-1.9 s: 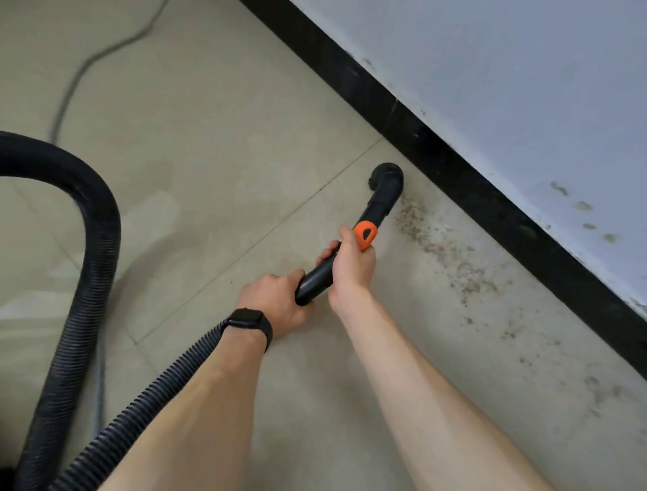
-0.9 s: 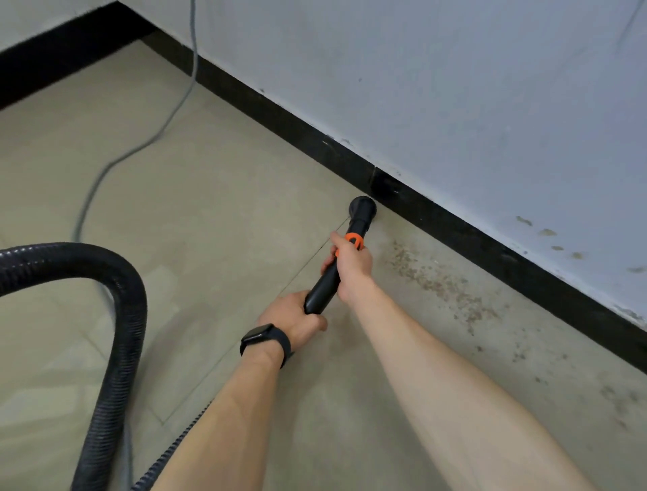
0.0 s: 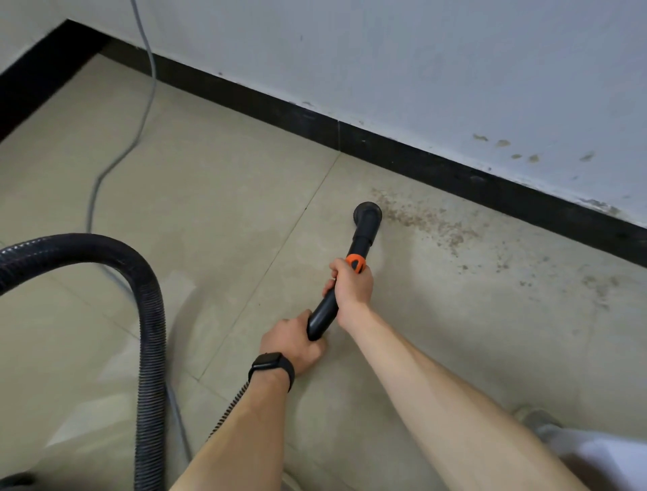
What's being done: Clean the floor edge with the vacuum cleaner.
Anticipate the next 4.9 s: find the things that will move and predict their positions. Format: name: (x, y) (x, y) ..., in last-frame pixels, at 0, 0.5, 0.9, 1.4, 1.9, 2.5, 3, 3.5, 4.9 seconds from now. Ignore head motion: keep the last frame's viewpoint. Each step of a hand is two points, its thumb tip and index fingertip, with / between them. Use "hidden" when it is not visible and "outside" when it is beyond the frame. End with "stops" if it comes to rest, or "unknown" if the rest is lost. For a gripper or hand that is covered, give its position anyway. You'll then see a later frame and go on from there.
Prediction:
black vacuum hose with orange-collared handle and round brush nozzle: (354, 265) (364, 239) (365, 217) (347, 205) (332, 197) (344, 252) (363, 279) (377, 260) (345, 201)
left hand: (321, 338)/(313, 329) (337, 307)/(328, 303) (338, 282)/(329, 279) (315, 268)/(308, 265) (315, 266)/(308, 264) (309, 317)/(303, 310) (323, 343)/(316, 334) (343, 327)/(335, 318) (327, 272)/(321, 268)
right hand: (330, 270)/(340, 268) (342, 242)/(350, 243) (345, 219)/(353, 220) (327, 207)/(335, 210) (312, 196)/(323, 203) (322, 247)/(332, 254) (339, 274)/(348, 280) (354, 256)/(362, 262) (325, 201)/(336, 207)

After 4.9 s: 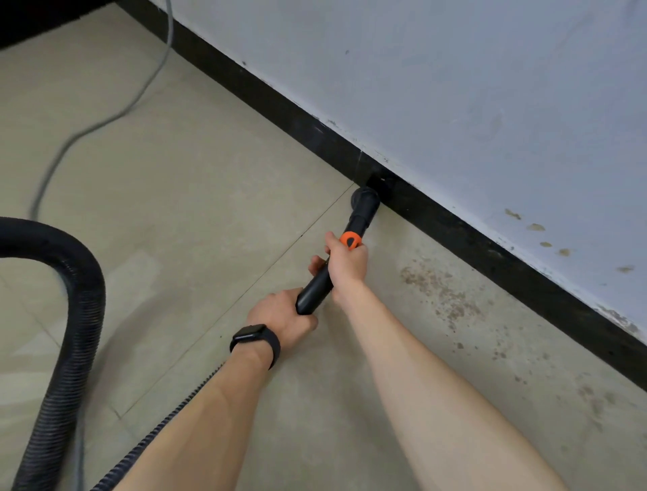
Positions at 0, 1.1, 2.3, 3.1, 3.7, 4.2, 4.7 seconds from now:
black vacuum hose with orange-collared handle and round brush nozzle: (350, 242) (344, 365) (399, 310) (389, 282) (361, 370) (390, 374) (398, 355)
left hand: (310, 319)/(304, 312) (273, 428)/(266, 416) (331, 364)/(329, 351) (329, 350)/(320, 345) (281, 430)/(278, 415) (311, 434)/(306, 421) (322, 411)/(317, 396)
right hand: (327, 236)/(337, 245) (319, 350)/(330, 361) (376, 296)/(381, 307) (363, 267)/(370, 276) (341, 346)/(347, 363) (364, 349)/(371, 363) (373, 333)/(382, 352)

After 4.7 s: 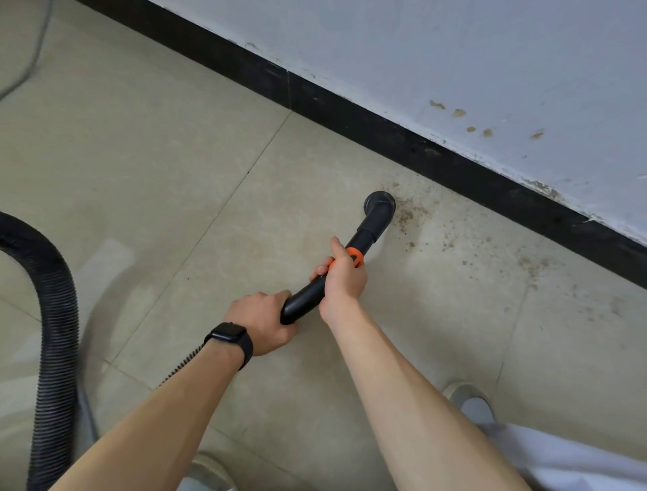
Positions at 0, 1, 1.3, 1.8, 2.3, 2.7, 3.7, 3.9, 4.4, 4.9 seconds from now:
black vacuum hose with orange-collared handle and round brush nozzle: (352, 258) (371, 225) (373, 213) (333, 191) (332, 233) (342, 303) (371, 291) (371, 284) (378, 266) (389, 248)
left hand: (293, 319)/(287, 309) (312, 282)/(307, 272) (316, 264)/(310, 247) (278, 246)/(272, 235) (281, 294)/(273, 280) (267, 357)/(260, 339) (301, 359)/(297, 338) (301, 350)/(296, 330) (309, 329)/(305, 310) (325, 299)/(320, 284)
right hand: (326, 244)/(336, 258) (348, 211)/(355, 225) (353, 199)/(359, 214) (310, 182)/(315, 192) (308, 218)/(313, 236) (323, 279)/(322, 297) (349, 270)/(354, 290) (349, 263)/(354, 282) (357, 246)/(360, 264) (370, 231)/(374, 249)

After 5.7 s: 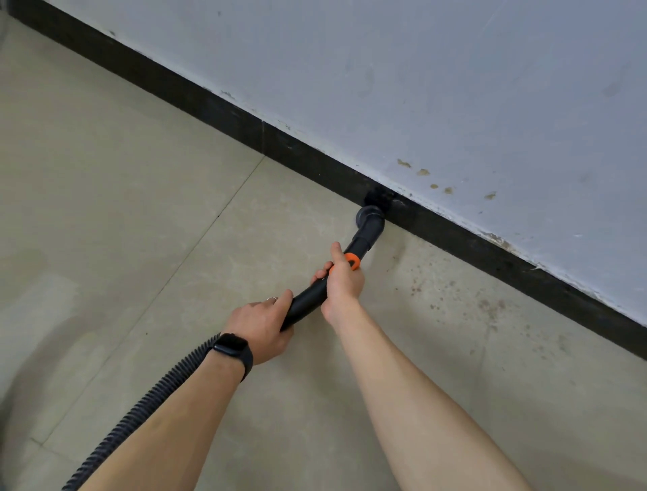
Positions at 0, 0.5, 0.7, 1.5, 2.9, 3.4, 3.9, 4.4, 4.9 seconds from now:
black vacuum hose with orange-collared handle and round brush nozzle: (350, 263) (340, 331) (346, 354) (367, 344) (377, 279) (373, 323) (440, 410) (495, 436) (401, 387)
left hand: (292, 319)/(286, 303) (270, 387)/(266, 366) (271, 408)/(268, 388) (300, 401)/(293, 383) (315, 332)/(310, 316) (301, 382)/(297, 363) (359, 441)/(366, 412) (408, 448)/(419, 425) (301, 463)/(318, 427)
right hand: (327, 247)/(331, 263) (321, 309)/(323, 331) (330, 329)/(330, 351) (350, 321)/(352, 341) (357, 260)/(360, 275) (361, 297)/(358, 317) (437, 380)/(429, 398) (493, 404)/(485, 424) (393, 360)/(389, 375)

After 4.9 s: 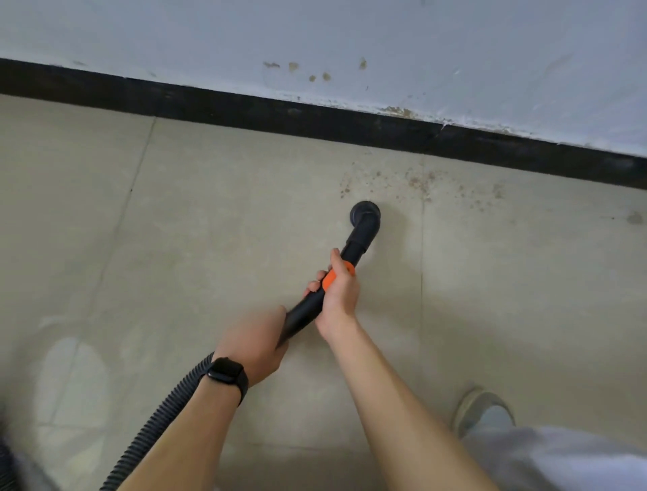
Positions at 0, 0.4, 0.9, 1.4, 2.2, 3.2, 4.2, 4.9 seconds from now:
black vacuum hose with orange-collared handle and round brush nozzle: (342, 271) (339, 250) (340, 227) (361, 200) (280, 187) (347, 268) (387, 221) (330, 191)
left hand: (277, 362)/(276, 328) (297, 318)/(289, 301) (298, 291)/(292, 274) (315, 257)/(312, 240) (253, 261)/(243, 251) (299, 333)/(291, 317) (335, 280)/(329, 265) (281, 254)/(275, 239)
right hand: (327, 252)/(327, 266) (322, 234)/(324, 250) (323, 212)/(327, 228) (349, 185)/(350, 202) (259, 178)/(267, 192) (333, 249)/(335, 265) (371, 204)/(371, 220) (313, 178)/(313, 193)

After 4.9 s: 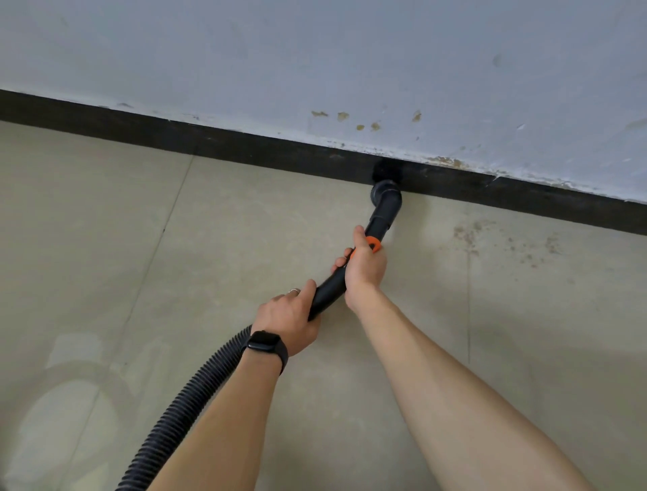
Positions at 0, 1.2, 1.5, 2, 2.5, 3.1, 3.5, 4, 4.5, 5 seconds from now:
black vacuum hose with orange-collared handle and round brush nozzle: (371, 245) (401, 346) (426, 336) (442, 315) (457, 293) (462, 258) (384, 247) (406, 294) (458, 375) (475, 332)
left hand: (316, 311)/(310, 294) (334, 407)/(331, 384) (362, 399)/(356, 377) (380, 374)/(375, 353) (393, 347)/(391, 328) (400, 312)/(399, 294) (330, 305)/(324, 289) (344, 350)/(338, 332) (378, 456)/(382, 422) (412, 392)/(407, 367)
right hand: (353, 230)/(352, 245) (386, 323)/(385, 341) (409, 314)/(406, 330) (423, 295)/(421, 309) (438, 273)/(437, 292) (444, 242)/(441, 257) (363, 232)/(365, 246) (386, 273)/(386, 288) (439, 350)/(436, 368) (453, 311)/(455, 330)

